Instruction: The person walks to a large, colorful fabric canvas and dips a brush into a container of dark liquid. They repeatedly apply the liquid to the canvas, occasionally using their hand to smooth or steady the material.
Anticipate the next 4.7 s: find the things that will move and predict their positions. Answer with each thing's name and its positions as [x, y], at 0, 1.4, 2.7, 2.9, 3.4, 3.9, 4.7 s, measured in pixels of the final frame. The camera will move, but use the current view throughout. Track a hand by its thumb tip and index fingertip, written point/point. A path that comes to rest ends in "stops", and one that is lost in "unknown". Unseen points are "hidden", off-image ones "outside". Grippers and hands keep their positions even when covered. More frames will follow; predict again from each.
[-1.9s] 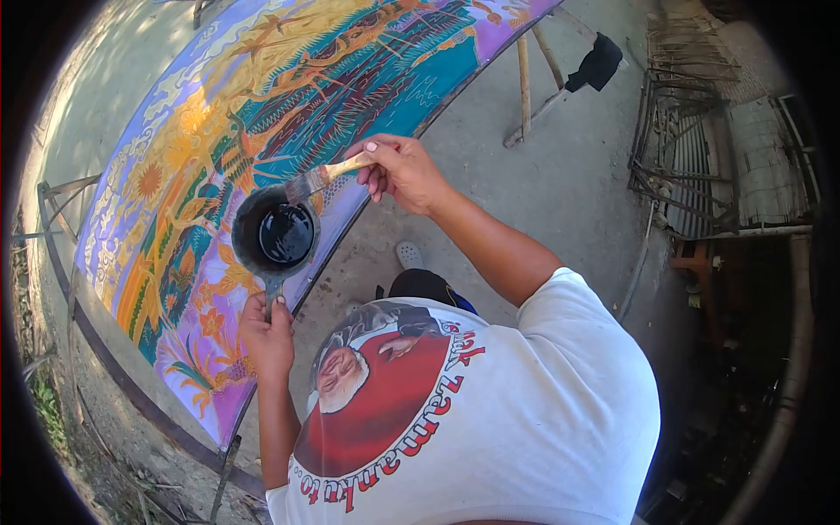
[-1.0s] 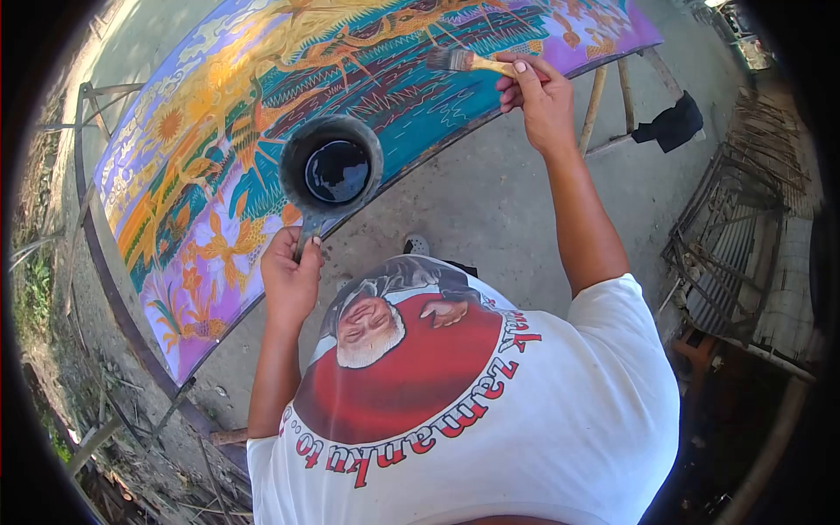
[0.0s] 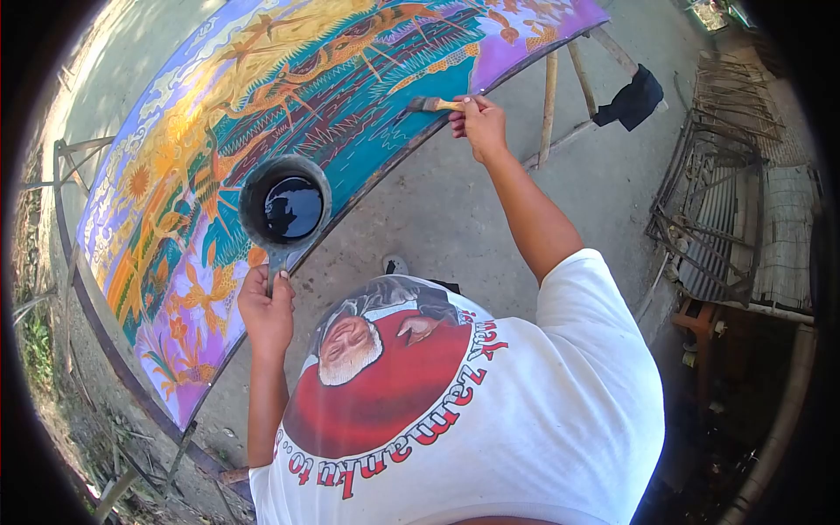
dark gray plastic dipper with handle: [285, 205] [274, 213] [250, 229] [237, 240] [216, 261] [234, 248] [247, 243]
wooden paintbrush with red-tipped handle: [444, 105] [473, 84] [393, 142] [384, 155] [424, 113] [442, 109] [417, 120]
left hand: [282, 270]/[282, 273] [276, 275]/[276, 276] [256, 289]/[258, 290] [242, 301]/[244, 302] [223, 317]/[227, 321] [241, 307]/[243, 310] [254, 303]/[256, 306]
right hand: [460, 98]/[447, 101] [491, 76]/[479, 78] [413, 133]/[401, 135] [407, 142]/[396, 144] [434, 108]/[429, 112] [455, 96]/[451, 101] [421, 104]/[419, 113]

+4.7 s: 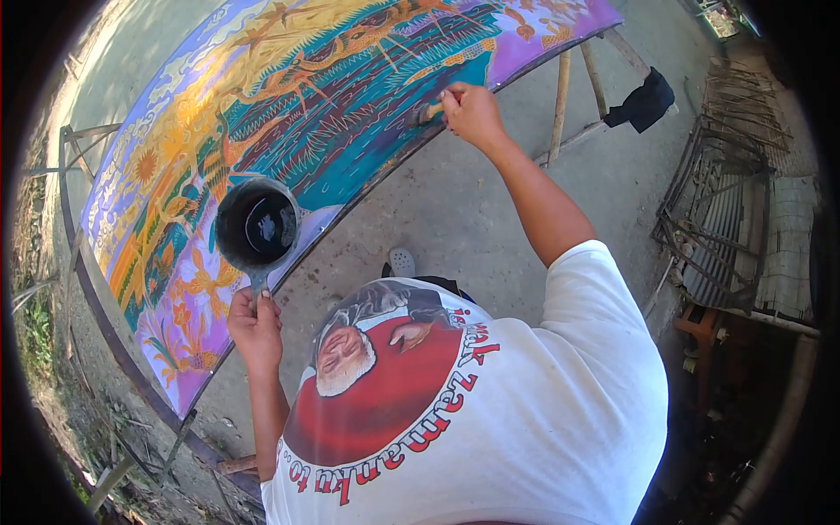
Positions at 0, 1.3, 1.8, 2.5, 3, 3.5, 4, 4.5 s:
dark gray plastic dipper with handle: [257, 227] [230, 251] [223, 254] [236, 244] [243, 255] [230, 277] [244, 243] hidden
wooden paintbrush with red-tipped handle: [434, 110] [316, 213] [345, 175] [429, 95] [353, 117] [317, 149] [256, 249] [309, 198]
left hand: [263, 289]/[265, 292] [238, 311]/[241, 313] [233, 313]/[236, 315] [247, 305]/[250, 309] [257, 314]/[261, 318] [249, 331]/[252, 336] [260, 303]/[262, 309] unknown
right hand: [440, 94]/[437, 103] [326, 202]/[326, 203] [355, 160]/[353, 166] [439, 86]/[439, 88] [361, 103]/[360, 109] [325, 132]/[321, 140] [269, 256]/[263, 246] [322, 189]/[313, 188]

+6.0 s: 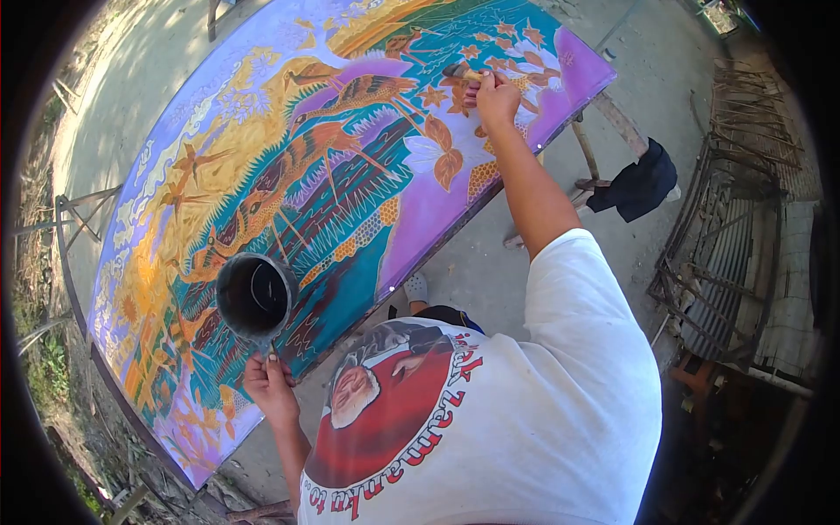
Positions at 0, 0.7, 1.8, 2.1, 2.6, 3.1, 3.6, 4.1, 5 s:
dark gray plastic dipper with handle: [255, 298] [273, 287] [306, 236] [309, 227] [263, 282] [243, 310] [245, 314] [248, 314] [260, 310]
wooden paintbrush with red-tipped handle: [471, 75] [418, 103] [323, 258] [328, 209] [366, 118] [346, 127] [335, 124] [326, 119] [317, 111]
left hand: [268, 352]/[274, 357] [286, 343]/[288, 347] [314, 294]/[309, 295] [315, 286]/[311, 289] [280, 336]/[282, 340] [263, 361]/[267, 363] [263, 365]/[267, 367] [268, 364]/[271, 366] [275, 363]/[277, 366]
right hand: [482, 72]/[473, 71] [436, 92]/[426, 95] [329, 245]/[319, 246] [350, 178]/[339, 186] [381, 106]/[373, 107] [360, 116]/[353, 116] [348, 113]/[340, 115] [328, 112]/[325, 117] [329, 99]/[322, 102]

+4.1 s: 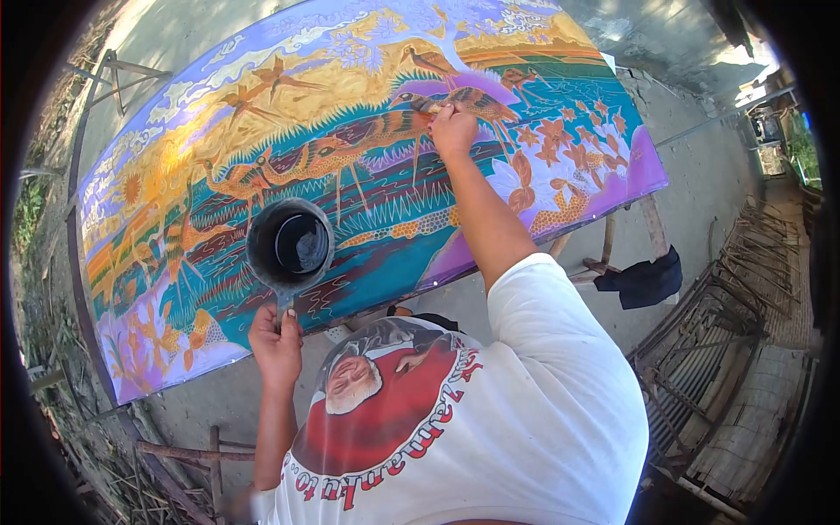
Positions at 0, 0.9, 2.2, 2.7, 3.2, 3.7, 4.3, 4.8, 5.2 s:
dark gray plastic dipper with handle: [290, 247] [306, 249] [358, 212] [314, 243] [295, 261] [286, 275] [279, 281] [327, 261] [410, 202]
wooden paintbrush with red-tipped handle: [436, 108] [446, 98] [479, 130] [480, 133] [441, 151] [385, 164] [421, 155] [343, 251] [434, 228]
left hand: [289, 307]/[289, 311] [296, 309]/[296, 313] [345, 275]/[343, 279] [316, 306]/[317, 308] [296, 322]/[298, 323] [285, 335]/[287, 338] [276, 339]/[277, 338] [314, 316]/[310, 315] [388, 259]/[383, 261]
right hand: [441, 103]/[435, 106] [463, 94]/[454, 92] [498, 128]/[489, 128] [498, 132]/[491, 128] [456, 144]/[447, 141] [396, 158]/[393, 160] [428, 145]/[427, 145] [366, 233]/[354, 228] [449, 219]/[436, 217]

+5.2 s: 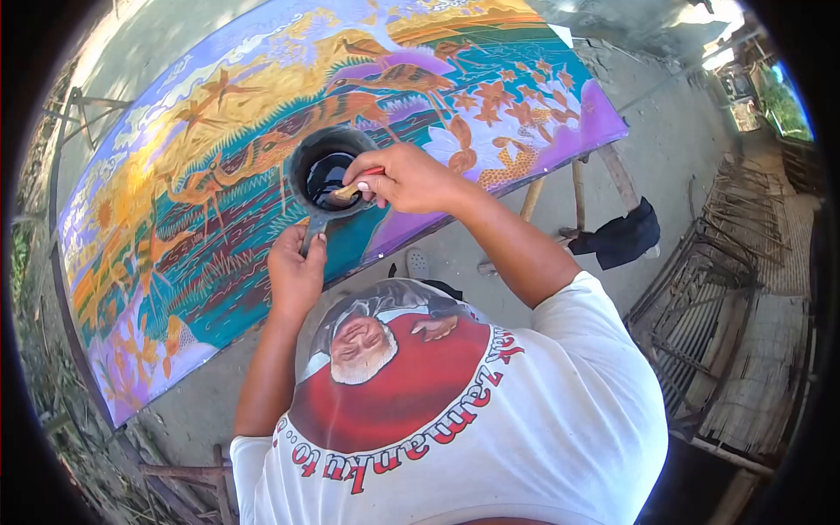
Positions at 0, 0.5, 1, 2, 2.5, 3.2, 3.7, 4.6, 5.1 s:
dark gray plastic dipper with handle: [335, 173] [379, 143] [392, 135] [397, 137] [402, 134] [408, 124] stops
wooden paintbrush with red-tipped handle: [352, 189] [507, 75] [472, 83] [510, 63] [526, 55] [571, 64] [570, 57] [581, 50] [534, 58]
left hand: [319, 231]/[317, 235] [370, 198]/[368, 204] [387, 188]/[386, 194] [398, 188]/[397, 195] [403, 183]/[402, 189] [410, 170]/[410, 177] [415, 165]/[411, 167] stops
right hand: [363, 177]/[352, 178] [526, 72]/[516, 73] [488, 80]/[478, 81] unknown

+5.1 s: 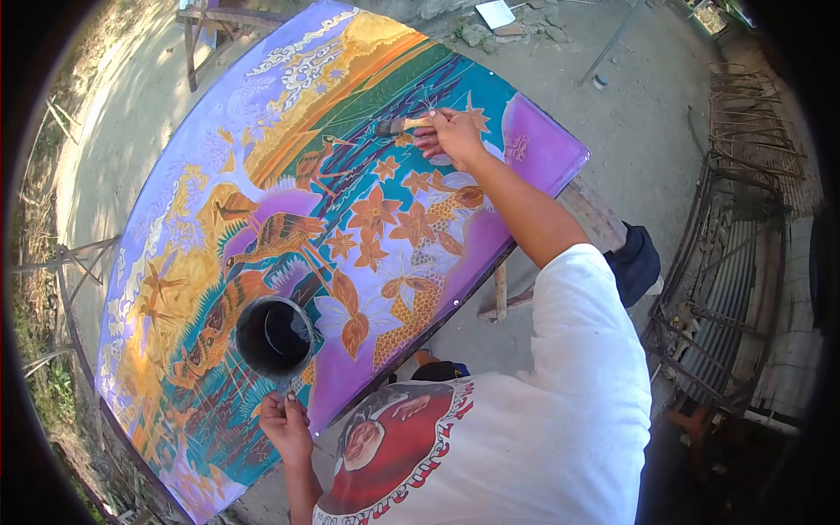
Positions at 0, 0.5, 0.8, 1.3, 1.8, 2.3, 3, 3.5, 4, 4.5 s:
dark gray plastic dipper with handle: [274, 339] [275, 344] [276, 345] [270, 364] [253, 392] [253, 400] [288, 348] [305, 327] [308, 321] [351, 285]
wooden paintbrush with red-tipped handle: [411, 123] [485, 73] [409, 143] [338, 227] [349, 195] [374, 179] [414, 147] [464, 123] [419, 186] [378, 293]
left hand: [288, 391]/[290, 396] [291, 396]/[291, 400] [290, 398]/[292, 401] [284, 415]/[288, 417] [269, 435]/[271, 437] [270, 442]/[271, 443] [311, 400]/[313, 405] [325, 382]/[325, 384] [327, 378]/[329, 380] [354, 350]/[352, 351]
right hand: [432, 111]/[421, 116] [503, 65]/[493, 65] [429, 132]/[417, 134] [357, 210]/[348, 210] [360, 189]/[354, 187] [385, 173]/[381, 170] [428, 141]/[418, 141] [480, 120]/[470, 116] [435, 175]/[424, 177] [391, 277]/[376, 273]

